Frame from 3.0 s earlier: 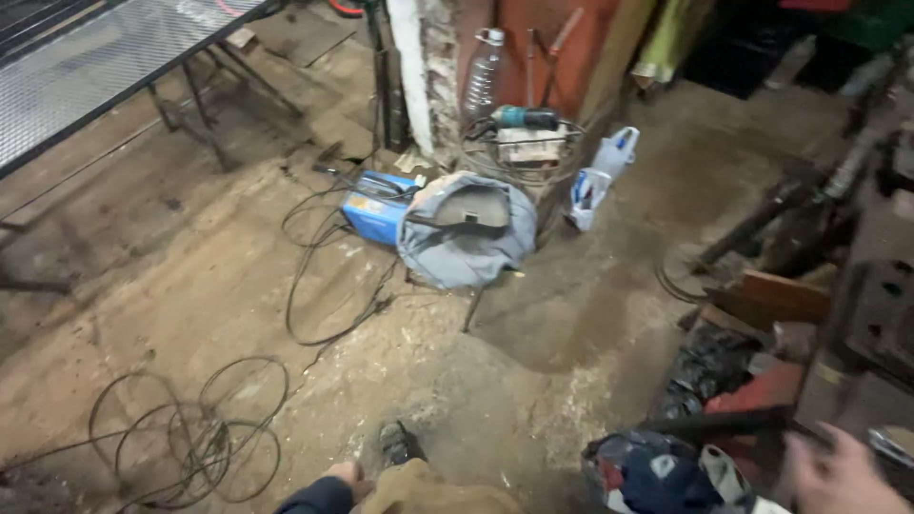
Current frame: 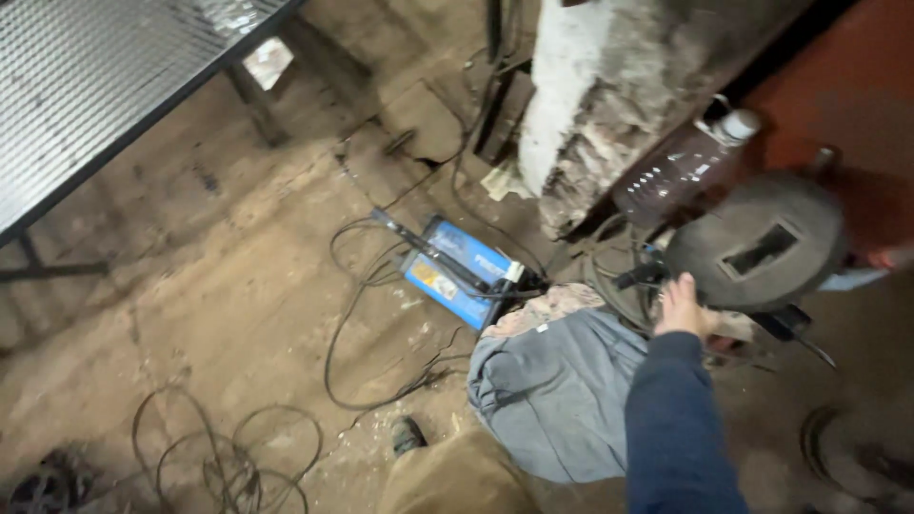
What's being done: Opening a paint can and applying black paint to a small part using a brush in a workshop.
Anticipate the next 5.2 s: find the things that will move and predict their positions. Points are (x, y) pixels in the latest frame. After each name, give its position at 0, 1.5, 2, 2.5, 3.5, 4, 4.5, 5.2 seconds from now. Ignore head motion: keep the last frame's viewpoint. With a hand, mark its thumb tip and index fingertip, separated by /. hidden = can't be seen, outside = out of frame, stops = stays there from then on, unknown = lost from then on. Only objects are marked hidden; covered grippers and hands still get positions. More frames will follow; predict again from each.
welding ground clamp: hidden hidden (515, 313) (539, 304) (327, 434) (284, 451) outside (25, 500)
black electrode holder with white tip: (504, 281) (504, 281) (504, 281) (504, 281) (537, 290) (313, 383) (146, 487) (96, 498)
black welding cables: (343, 357) (343, 357) (343, 357) (343, 357) (335, 355) (298, 363) (297, 404) (284, 435)
right hand: (684, 279)/(693, 285) (471, 469)/(486, 463) (512, 319)/(517, 331) (516, 311)/(514, 323) (520, 318)/(527, 316) (338, 467)/(355, 448) (225, 513)/(161, 491) outside

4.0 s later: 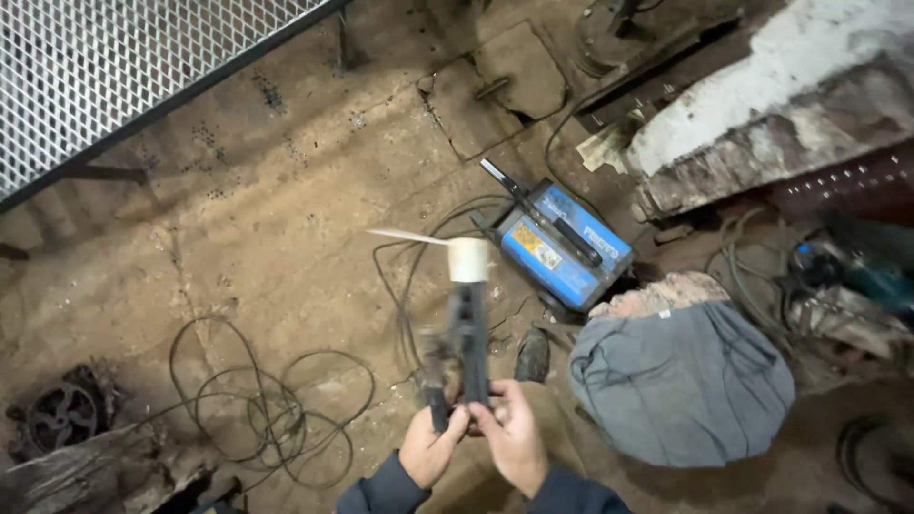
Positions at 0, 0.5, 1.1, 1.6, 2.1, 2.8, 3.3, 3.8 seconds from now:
welding ground clamp: (434, 380) (271, 434) (227, 394) (145, 337) (77, 289) (539, 235) (591, 272) hidden
black electrode holder with white tip: (468, 314) (372, 380) (319, 387) (243, 320) (181, 265) (522, 179) (571, 210) (572, 229)
black welding cables: (400, 293) (421, 322) (396, 353) (369, 386) (348, 266) (456, 232) (497, 245) (495, 258)
left hand: (457, 408)/(463, 398) (337, 483)/(378, 474) (276, 466)/(314, 431) unknown
right hand: (486, 404)/(495, 387) (450, 437)/(352, 404) (357, 481)/(335, 447) (425, 393)/(431, 378) (452, 266)/(463, 269) (595, 178)/(566, 187) (596, 242)/(606, 233) (599, 252)/(609, 240)

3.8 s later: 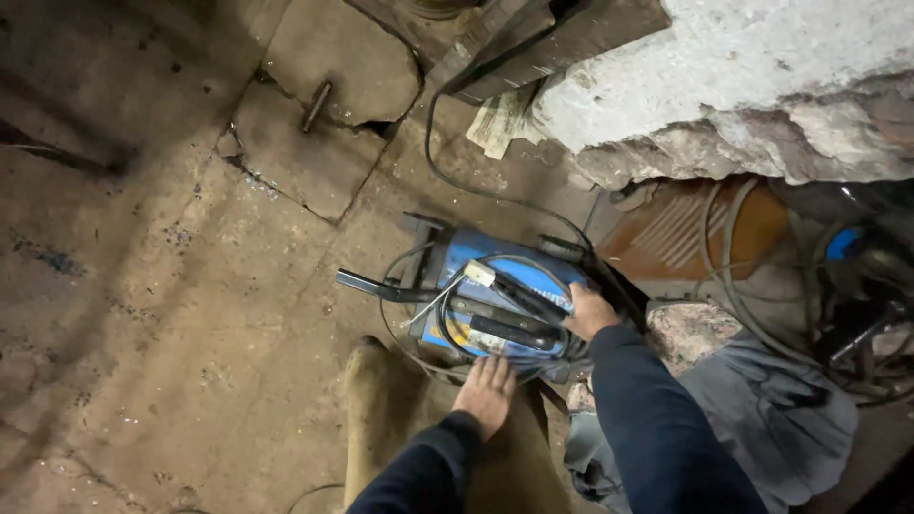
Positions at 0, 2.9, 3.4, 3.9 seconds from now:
right hand: (565, 318)/(571, 289) outside outside outside

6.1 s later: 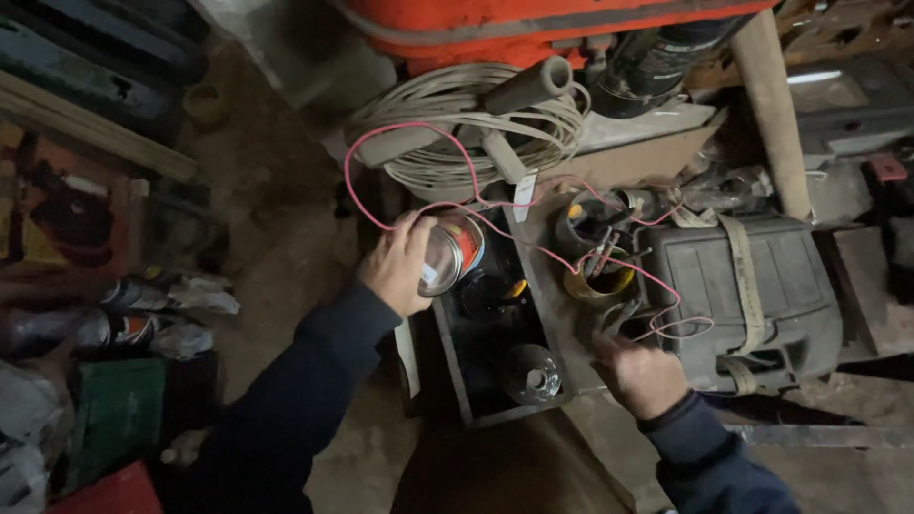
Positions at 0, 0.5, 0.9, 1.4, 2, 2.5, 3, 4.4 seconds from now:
small paint can: (447, 253) (340, 352) (329, 403) (365, 421) outside outside outside outside
paint-stained cup with brushes: (491, 297) (483, 296) (484, 293) (522, 339) outside outside outside outside
left hand: (429, 293)/(431, 218) (352, 389)/(302, 311) (345, 437)/(294, 355) (376, 462)/(341, 362) outside/(720, 484) outside outside outside
right hand: (594, 363)/(594, 340) (524, 316)/(507, 304) (529, 316)/(517, 309) (599, 378)/(584, 365) outside outside outside outside

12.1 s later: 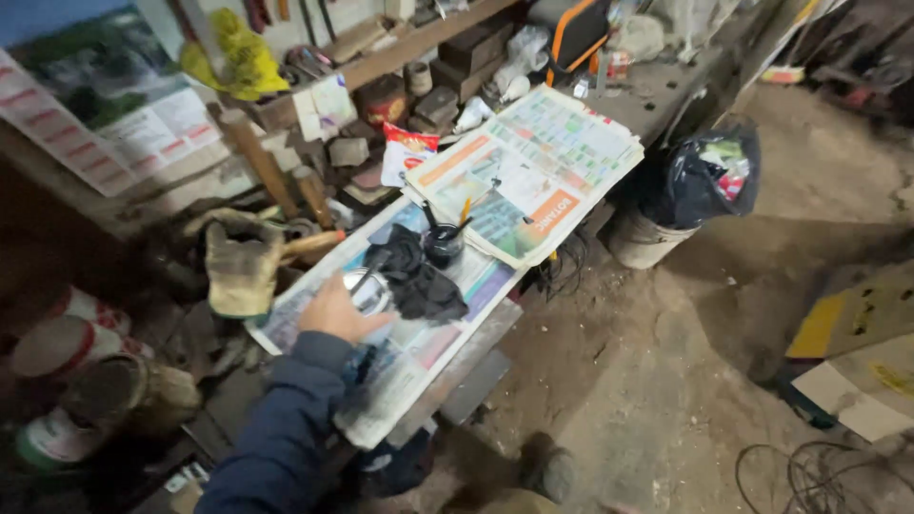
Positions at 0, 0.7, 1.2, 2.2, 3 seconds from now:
small paint can: (364, 293) (401, 299) (545, 185) (537, 136) (537, 136)
long flat metal blade: (358, 283) (371, 288) (526, 204) (535, 186) (514, 199)
left hand: (389, 312)/(341, 271) (421, 301)/(337, 290) (572, 191)/(512, 169) (546, 150)/(537, 161) (542, 155)/(534, 166)
right hand: (607, 491)/(603, 472) (605, 291)/(595, 274) (575, 210)/(545, 152) (555, 156)/(525, 111) (553, 155)/(522, 111)

